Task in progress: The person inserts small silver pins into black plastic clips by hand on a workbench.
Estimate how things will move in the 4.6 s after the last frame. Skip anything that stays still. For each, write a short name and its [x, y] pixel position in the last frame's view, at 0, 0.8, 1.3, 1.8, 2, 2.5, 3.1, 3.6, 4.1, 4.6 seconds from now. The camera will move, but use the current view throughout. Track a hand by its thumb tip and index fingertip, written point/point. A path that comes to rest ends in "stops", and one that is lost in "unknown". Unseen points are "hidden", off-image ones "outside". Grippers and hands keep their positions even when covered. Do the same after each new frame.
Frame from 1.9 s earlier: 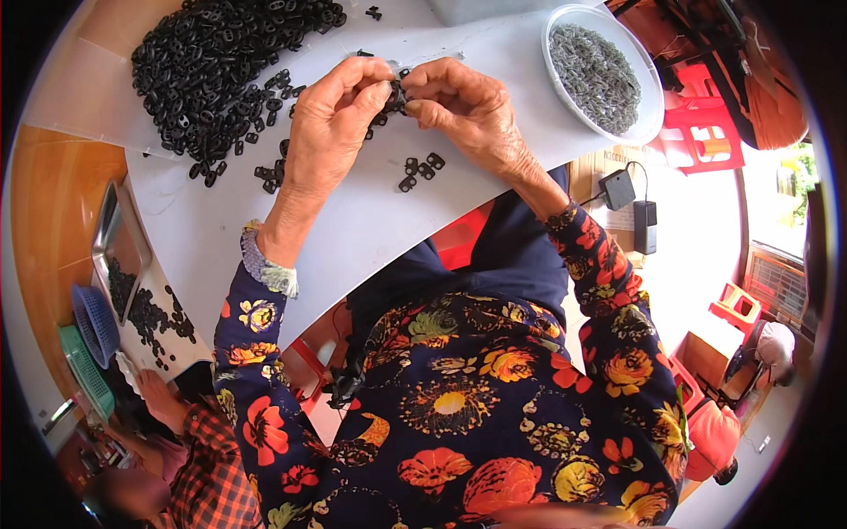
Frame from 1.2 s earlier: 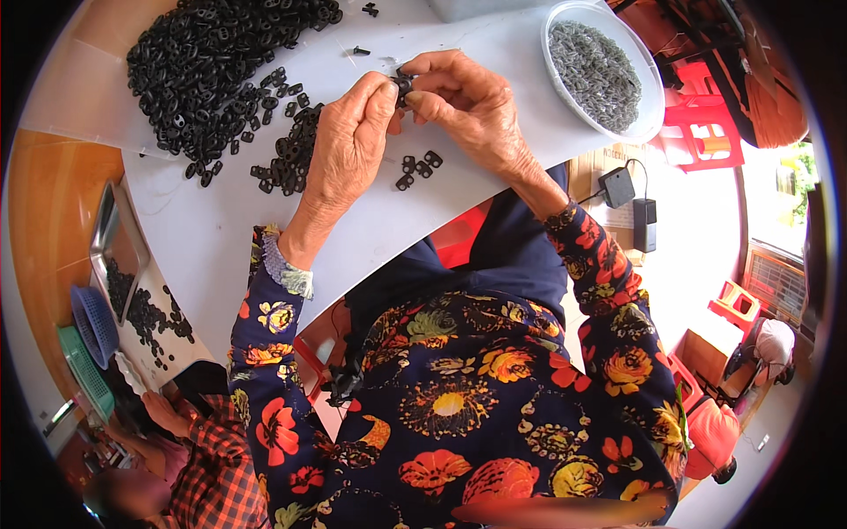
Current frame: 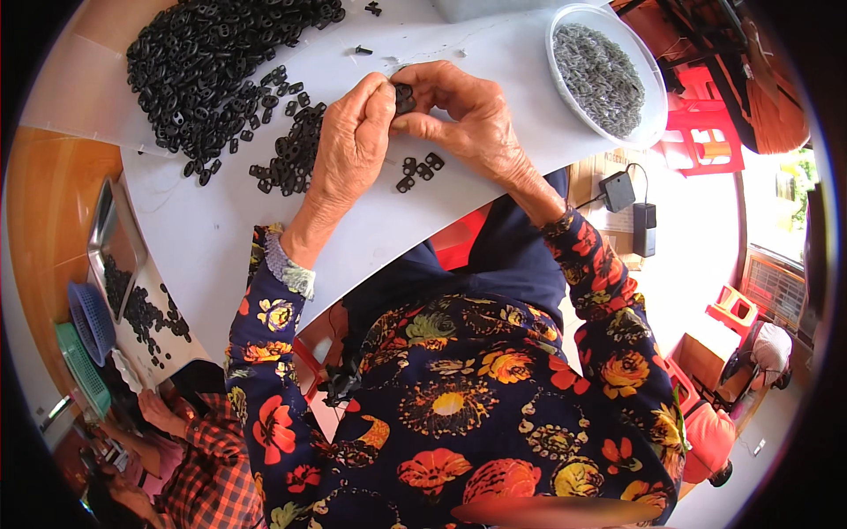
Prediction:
black oval plastic clip: [404, 98] [409, 109] [411, 108] [405, 108] [405, 101] outside hidden hidden hidden hidden
left hand: [389, 86]/[386, 103] [396, 96]/[394, 105] [399, 96]/[394, 111] [395, 95]/[387, 106] [403, 96]/[393, 108] [434, 132]/[427, 143] [428, 136]/[420, 149] [439, 147]/[423, 158] [437, 153]/[431, 159] [431, 142]/[423, 148]
right hand: [399, 120]/[400, 83] [400, 133]/[411, 100] [406, 126]/[415, 102] [401, 128]/[409, 101] [413, 110]/[410, 94] outside [306, 17]/[282, 22] [321, 21]/[306, 21] [337, 53]/[329, 49] [352, 54]/[347, 49]

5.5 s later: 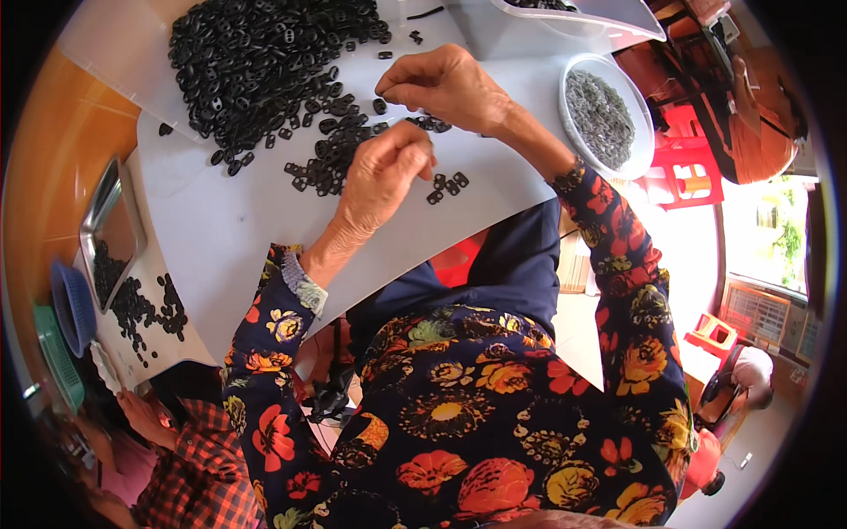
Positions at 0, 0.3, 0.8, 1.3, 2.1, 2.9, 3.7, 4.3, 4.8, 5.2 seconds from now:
small black two-hole plastic piece: [435, 125] [421, 124] [421, 132] [418, 126] [425, 173] [414, 165] [436, 142] [436, 142] [432, 140] [429, 138]
left hand: [425, 143]/[429, 155] [402, 117]/[411, 138] [398, 124]/[413, 141] [406, 134]/[407, 143] [413, 181]/[413, 183] [406, 168]/[410, 174] [420, 145]/[426, 154] stops
right hand: [398, 94]/[385, 90] [424, 115]/[409, 110] [428, 133]/[417, 120] [425, 131]/[419, 129] [455, 131]/[453, 125] [441, 142]/[432, 134] [447, 134]/[438, 127] [443, 134]/[434, 127] [439, 134]/[430, 121] [436, 131]/[429, 129]

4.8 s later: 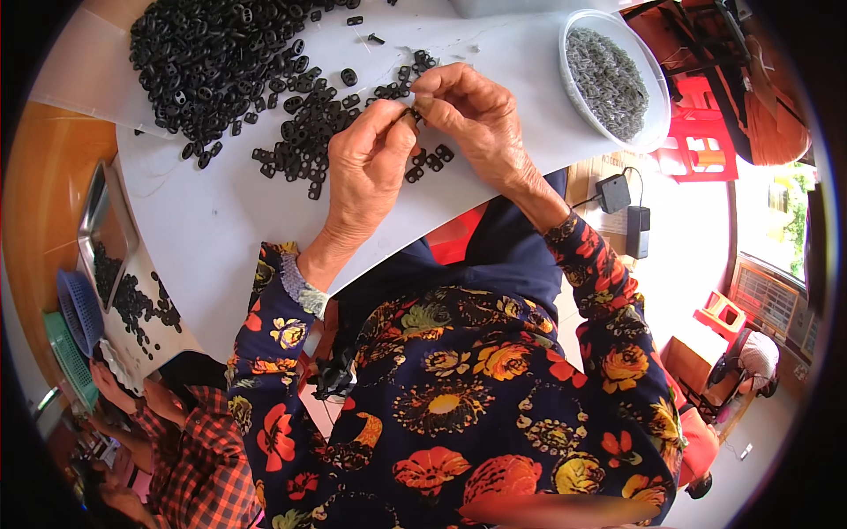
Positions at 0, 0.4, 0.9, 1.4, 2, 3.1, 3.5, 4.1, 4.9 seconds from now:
black oval plastic clip: [349, 77] [349, 77] [349, 77] [349, 77] [348, 73] [398, 76] [408, 80] [404, 85] [407, 87]
small black two-hole plastic piece: [414, 115] [411, 112] [409, 109] [406, 106] [402, 100] [406, 92] [406, 96] hidden hidden
left hand: [410, 120]/[412, 124] [410, 118]/[412, 123] [405, 114]/[410, 121] [405, 111]/[413, 116] [337, 75]/[349, 58] [388, 59]/[396, 75] [400, 70]/[395, 80] [397, 82]/[391, 103] [394, 84]/[395, 113]
right hand: [427, 105]/[416, 90] [424, 100]/[416, 99] [421, 87]/[417, 97] [413, 97]/[413, 104] [412, 101]/[405, 99] [418, 93]/[417, 74] [418, 95]/[418, 71] [416, 98]/[413, 75] [417, 100]/[411, 75]

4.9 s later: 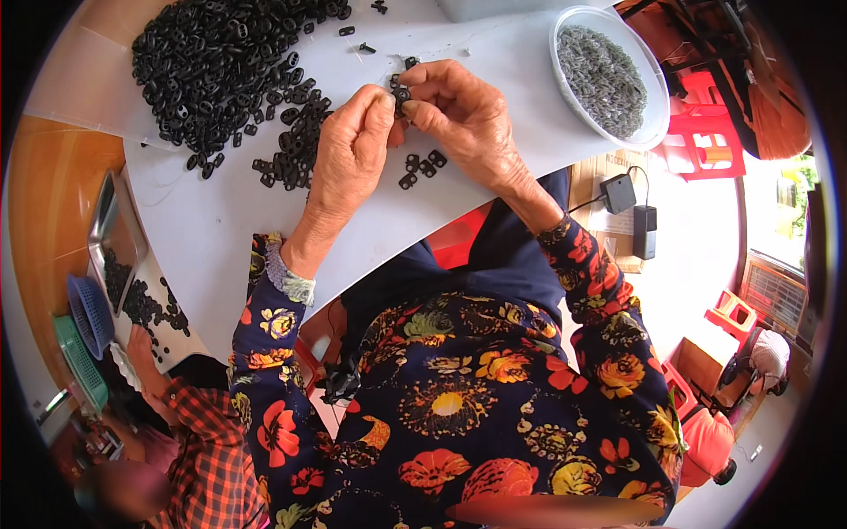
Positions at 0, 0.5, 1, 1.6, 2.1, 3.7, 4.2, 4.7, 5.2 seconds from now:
black oval plastic clip: [401, 95] [401, 108] [403, 113] [399, 110] hidden hidden hidden hidden hidden
black plastic clip part: hidden hidden hidden hidden hidden [315, 78] [354, 64] [361, 90] [353, 98]
left hand: [389, 92]/[392, 120] [389, 97]/[388, 114] [388, 103]/[392, 115] [384, 97]/[382, 116] [377, 98]/[384, 140] [410, 130]/[412, 126] [395, 119]/[402, 121] [356, 85]/[368, 89] [348, 98]/[352, 89]
right hand: [412, 107]/[406, 83] [393, 130]/[401, 101] [395, 131]/[407, 106] [393, 125]/[401, 107] outside [329, 71]/[315, 68] [367, 64]/[359, 54] [374, 87]/[371, 86] [479, 101]/[475, 88]

